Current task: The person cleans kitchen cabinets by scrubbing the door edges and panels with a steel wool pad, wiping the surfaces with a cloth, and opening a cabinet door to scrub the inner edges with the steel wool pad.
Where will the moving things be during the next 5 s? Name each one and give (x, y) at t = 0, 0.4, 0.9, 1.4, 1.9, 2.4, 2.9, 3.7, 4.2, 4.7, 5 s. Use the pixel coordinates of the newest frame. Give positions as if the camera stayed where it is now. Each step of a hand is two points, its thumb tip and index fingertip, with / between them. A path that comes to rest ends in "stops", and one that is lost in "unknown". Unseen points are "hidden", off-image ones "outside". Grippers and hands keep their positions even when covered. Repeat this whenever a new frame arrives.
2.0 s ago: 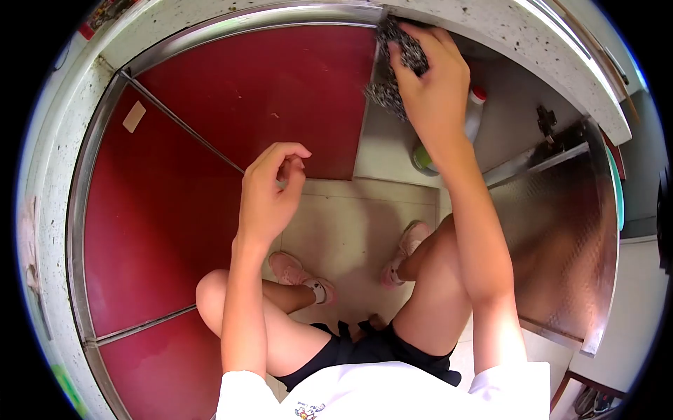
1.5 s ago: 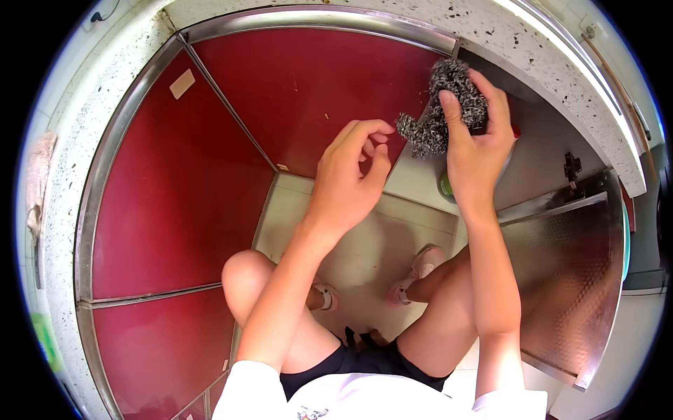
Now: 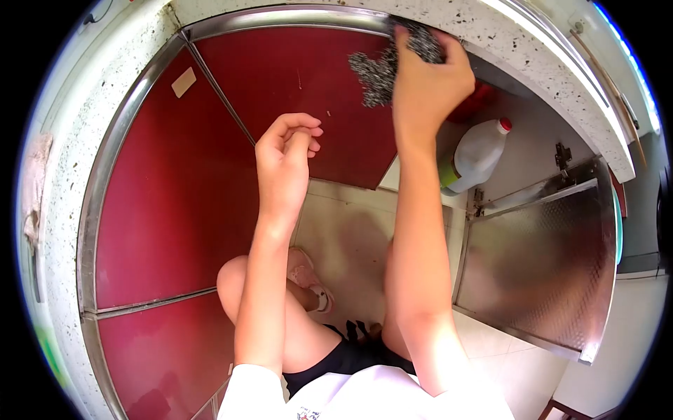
steel wool pad: (395, 61) (358, 52) (375, 53) (329, 45) (362, 51) (416, 64) (390, 59) (436, 73) (439, 81) (439, 78) (440, 75)
left hand: (305, 132)/(318, 124) (282, 120)/(293, 111) (297, 83)/(310, 76) (261, 81)/(273, 74) (266, 84)/(279, 79) (271, 88)/(282, 81) (272, 87)/(283, 83) (262, 92)/(276, 85) (275, 90)/(289, 86) (306, 90)/(317, 89) (320, 90)/(331, 92)
right hand: (401, 27)/(425, 33) (373, 26)/(392, 34) (386, 24)/(401, 30) (348, 15)/(361, 27) (379, 18)/(396, 27) (435, 37)/(442, 44) (420, 31)/(432, 32) (457, 43)/(463, 53) (453, 55)/(464, 66) (460, 51)/(470, 63) (460, 44)/(472, 54)

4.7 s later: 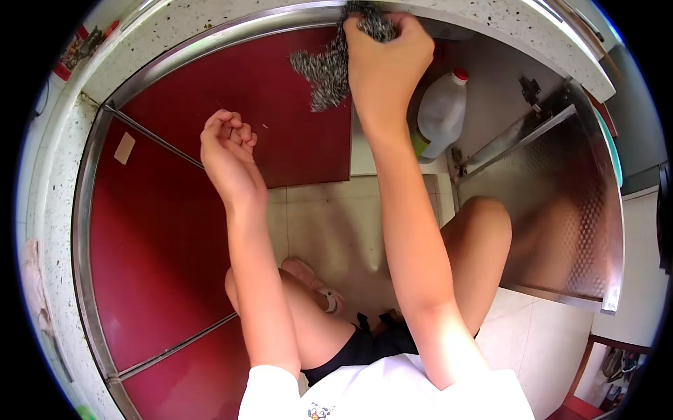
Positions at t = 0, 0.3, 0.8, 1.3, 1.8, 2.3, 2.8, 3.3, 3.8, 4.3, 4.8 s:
steel wool pad: (343, 52) (341, 49) (344, 52) (359, 181) (356, 161) (347, 140) (333, 140) (349, 75) (341, 117) stops
left hand: (217, 120)/(229, 114) (229, 116)/(240, 112) (229, 123)/(245, 118) (228, 117)/(246, 113) (271, 132)/(288, 125) (342, 186)/(327, 158) (306, 169)/(303, 151) (286, 170)/(279, 161) (271, 176)/(268, 168) (274, 186)/(273, 172) (281, 182)/(277, 177)
right hand: (355, 14)/(374, 22) (349, 6)/(371, 12) (359, 16)/(379, 11) (344, 156)/(351, 152) (352, 144)/(337, 126) (345, 115)/(328, 102) (321, 137)/(318, 109) (355, 78)/(340, 49) (365, 126)/(337, 113) (365, 124)/(336, 113) (372, 119)/(339, 110)

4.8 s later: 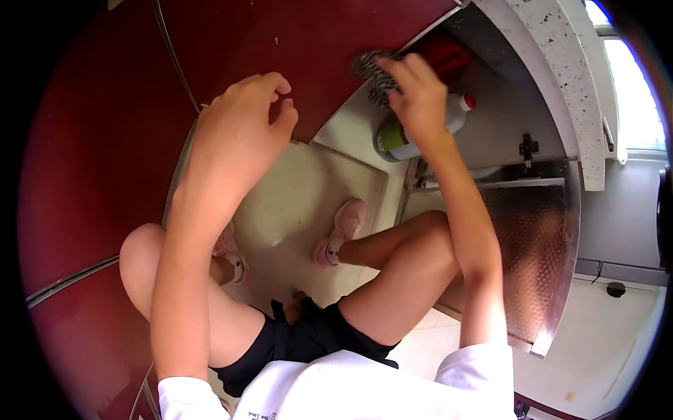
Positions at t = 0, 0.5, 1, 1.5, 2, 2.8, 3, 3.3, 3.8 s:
steel wool pad: (375, 73) (462, 33) (438, 35) (418, 44) (363, 71) (300, 72) outside (286, 60) (248, 60)
left hand: (284, 102)/(278, 95) (300, 115)/(299, 101) (307, 128)/(305, 113) (309, 129)/(309, 113) (282, 114)/(278, 104) (288, 108)/(279, 104) (276, 105)/(266, 110) (253, 104)/(245, 99) (209, 96)/(202, 91)
right hand: (398, 93)/(378, 65) (478, 44)/(481, 13) (453, 46)/(455, 19) (428, 57)/(431, 26) (378, 84)/(361, 60) (313, 81)/(306, 75) (397, 7)/outside (298, 73)/(290, 65) (251, 75)/(244, 69)

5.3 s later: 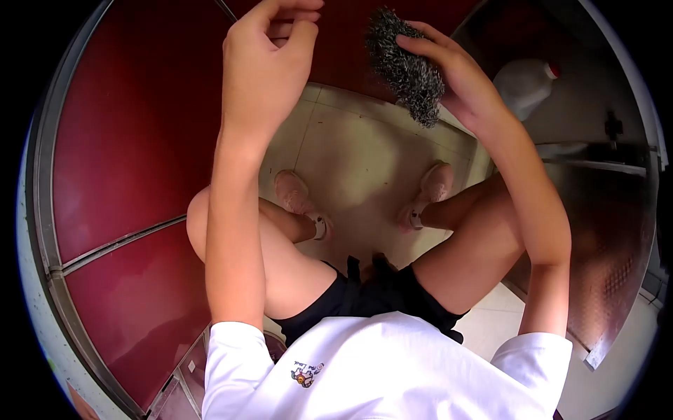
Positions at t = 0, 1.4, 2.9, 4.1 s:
steel wool pad: (406, 68) outside (523, 7) (555, 163)
red cabinet door with embossed metal backing: (584, 247) (584, 247) (584, 247) (564, 121)
left hand: (301, 18)/(316, 4) (279, 136)/(274, 134) (327, 114)/(323, 93) (361, 126)/(354, 103)
right hand: (401, 37)/(385, 29) outside (527, 36)/outside (576, 156)/(560, 122)

